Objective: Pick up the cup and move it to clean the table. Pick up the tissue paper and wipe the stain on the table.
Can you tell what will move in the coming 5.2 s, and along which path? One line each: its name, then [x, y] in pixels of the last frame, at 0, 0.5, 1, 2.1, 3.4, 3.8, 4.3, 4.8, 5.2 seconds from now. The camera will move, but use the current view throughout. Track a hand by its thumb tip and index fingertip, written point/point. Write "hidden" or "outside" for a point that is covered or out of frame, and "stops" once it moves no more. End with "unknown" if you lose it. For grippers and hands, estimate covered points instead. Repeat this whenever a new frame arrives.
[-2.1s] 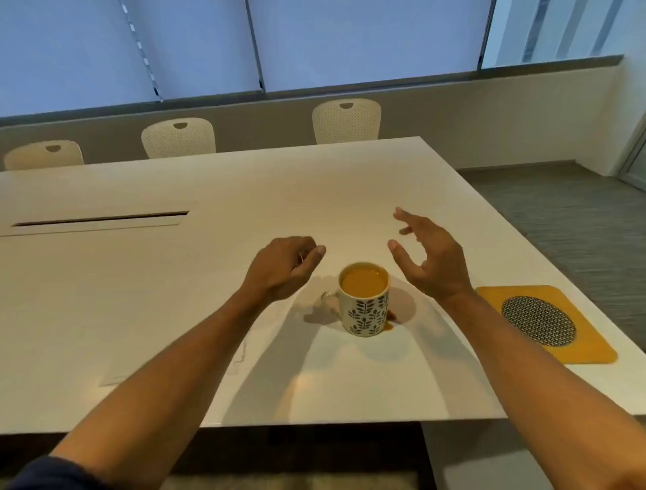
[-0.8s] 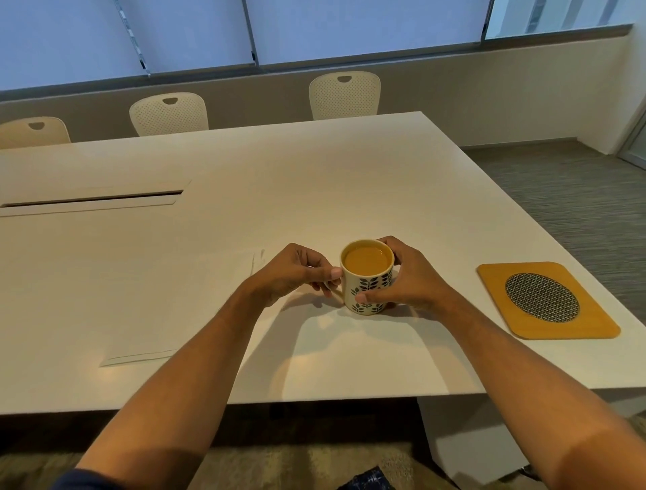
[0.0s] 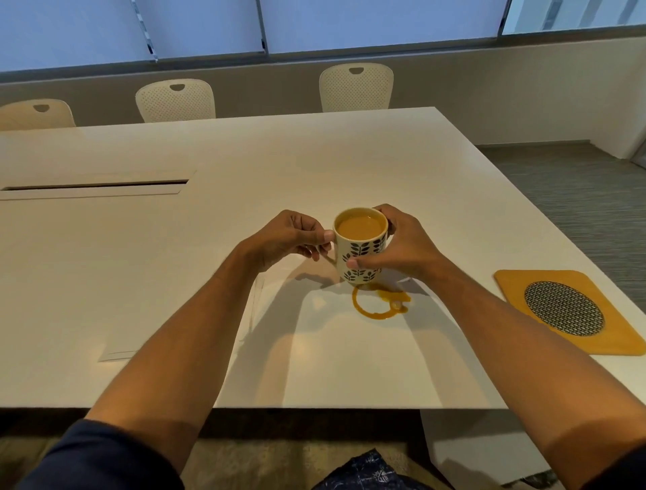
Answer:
white mug with black leaf pattern: [360, 245] [331, 222] [315, 219] stops
white tissue paper: [182, 298] [182, 298] [182, 298] [182, 298] [182, 298] [182, 298] [182, 298] [199, 305] [181, 297]
left hand: [333, 235]/[330, 245] [304, 208]/[301, 220] [288, 207]/[287, 217] [262, 206]/[257, 216] [208, 281]/[214, 272] [209, 280]/[213, 272] [209, 280]/[213, 272] [211, 280]/[214, 270] [206, 261]/[187, 235]
right hand: [349, 259]/[363, 219] [317, 232]/[337, 198] [298, 228]/[319, 199] [340, 187]/[356, 183] [247, 261]/[258, 251] [249, 253]/[258, 249] [246, 262]/[260, 252] [239, 249]/[242, 247] [221, 249]/[228, 244]

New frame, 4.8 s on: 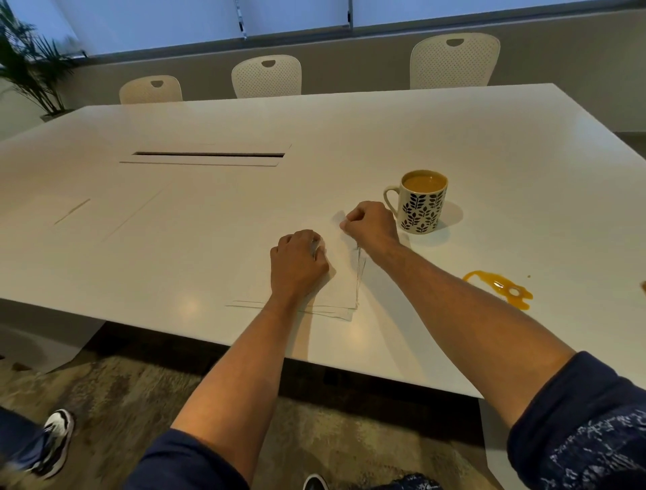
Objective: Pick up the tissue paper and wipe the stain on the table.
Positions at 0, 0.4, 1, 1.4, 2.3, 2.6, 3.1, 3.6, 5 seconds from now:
white mug with black leaf pattern: [422, 202] [422, 202] [422, 202] [422, 202] [422, 202] [422, 202] [420, 197] [420, 197] [421, 180]
white tissue paper: [331, 271] [315, 263] [313, 236] [350, 202] [463, 213] [445, 228] [424, 231] [418, 234] [427, 222]
left hand: [318, 250]/[320, 241] [317, 231]/[300, 205] [310, 174]/[302, 183] [371, 123]/[366, 134] [387, 170]/[379, 174] [385, 175]/[381, 189] [391, 174]/[397, 197] [399, 189]/[396, 199] [397, 172]/[397, 175]
right hand: [344, 224]/[347, 222] [330, 222]/[335, 218] [337, 181]/[335, 182] [363, 163]/[361, 145] [488, 164]/[492, 170] [474, 168]/[476, 183] [463, 191]/[455, 192] [450, 203]/[449, 204] [438, 184]/[419, 182]

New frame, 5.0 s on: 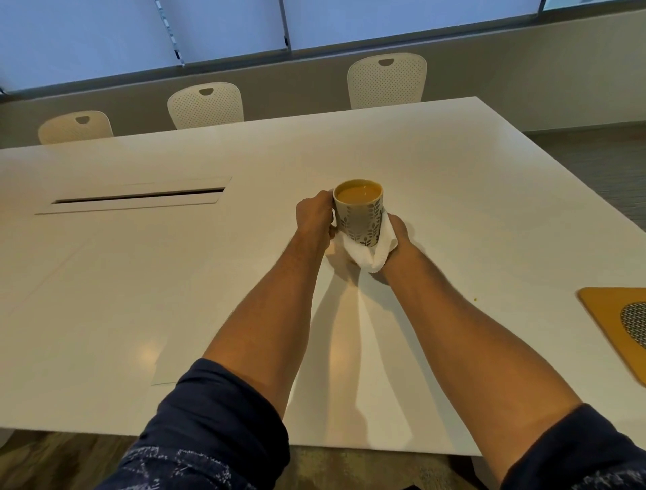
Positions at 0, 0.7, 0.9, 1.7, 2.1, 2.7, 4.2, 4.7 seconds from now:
white mug with black leaf pattern: [358, 211] [357, 219] [355, 227] [346, 226] [353, 231] stops
white tissue paper: [370, 253] [371, 265] [371, 272] [364, 278] [370, 295] [370, 297] [416, 316] [423, 325]
left hand: [335, 204]/[334, 208] [334, 208]/[331, 214] [334, 214]/[331, 219] [324, 216]/[320, 221] [332, 222]/[329, 227] [312, 211]/[312, 225] [410, 287]/[407, 278] [404, 289]/[411, 275]
right hand: [377, 212]/[357, 213] [389, 217]/[388, 227] [386, 223]/[392, 227] [394, 268]/[371, 274] [377, 290]/[356, 284] [385, 287]/[366, 282] [430, 292]/[429, 290] [412, 319]/[424, 291]

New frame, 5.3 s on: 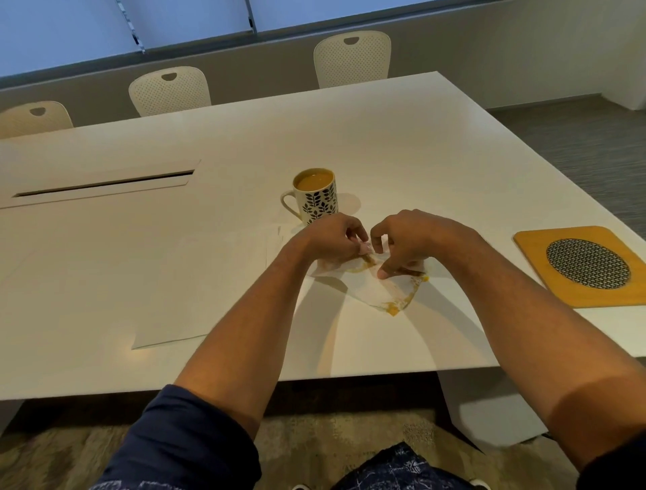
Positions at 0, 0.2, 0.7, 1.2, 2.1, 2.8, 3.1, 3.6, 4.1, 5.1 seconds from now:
white tissue paper: [378, 278] [384, 281] [393, 277] [400, 265] [391, 267] [389, 278] [392, 278] [397, 267] [412, 272] [386, 309]
left hand: [365, 247]/[366, 240] [374, 274]/[370, 248] [370, 279]/[372, 246] [388, 267]/[387, 233] [372, 260]/[384, 250] [375, 277]/[371, 253] [376, 275]/[374, 243] [380, 263]/[378, 246] [392, 265]/[396, 249] [374, 289]/[384, 273]
right hand: [376, 278]/[380, 252] [376, 279]/[379, 258] [383, 270]/[378, 261] [408, 251]/[402, 249] [403, 240]/[389, 239] [373, 274]/[392, 250] [379, 284]/[380, 246] [390, 266]/[384, 248] [401, 266]/[412, 265] [389, 279]/[394, 290]

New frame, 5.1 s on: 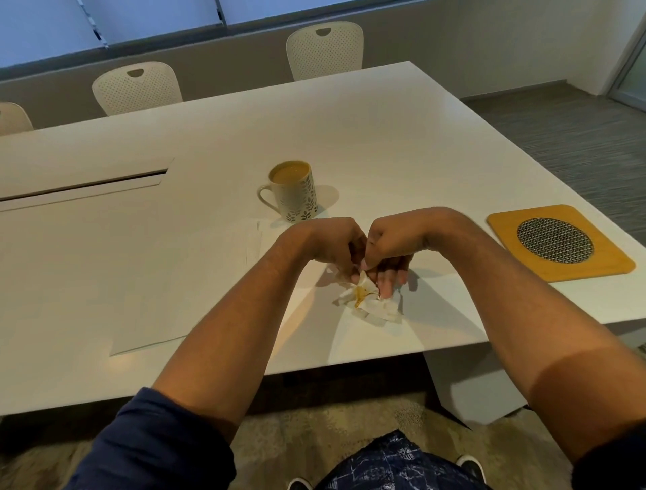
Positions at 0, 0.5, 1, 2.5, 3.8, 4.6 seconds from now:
white tissue paper: [368, 297] [368, 296] [366, 295] [390, 233] [345, 303] [350, 263]
left hand: [356, 278]/[365, 262] [356, 277]/[363, 268] [357, 277]/[362, 266] [380, 228]/[376, 226] [340, 285]/[352, 273] [342, 249]/[348, 244]
right hand: [369, 267]/[375, 277] [383, 311]/[396, 295] [378, 303]/[390, 288] [404, 229]/[392, 225] [360, 308]/[365, 295] [364, 255]/[363, 251]

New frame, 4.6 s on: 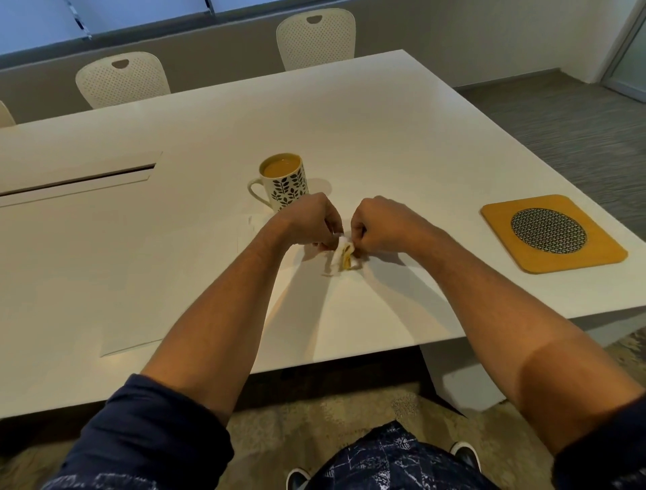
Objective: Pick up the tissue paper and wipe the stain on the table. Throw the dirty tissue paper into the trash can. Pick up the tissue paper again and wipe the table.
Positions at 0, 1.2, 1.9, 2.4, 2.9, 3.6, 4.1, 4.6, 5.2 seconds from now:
white tissue paper: [343, 257] outside outside outside [616, 298] hidden hidden hidden hidden
left hand: [335, 243]/[341, 238] [618, 154]/outside outside unknown
right hand: [357, 249]/[356, 245] outside outside outside outside outside [512, 172]/[535, 172] [361, 212]/[366, 212] [225, 282]/[221, 243]

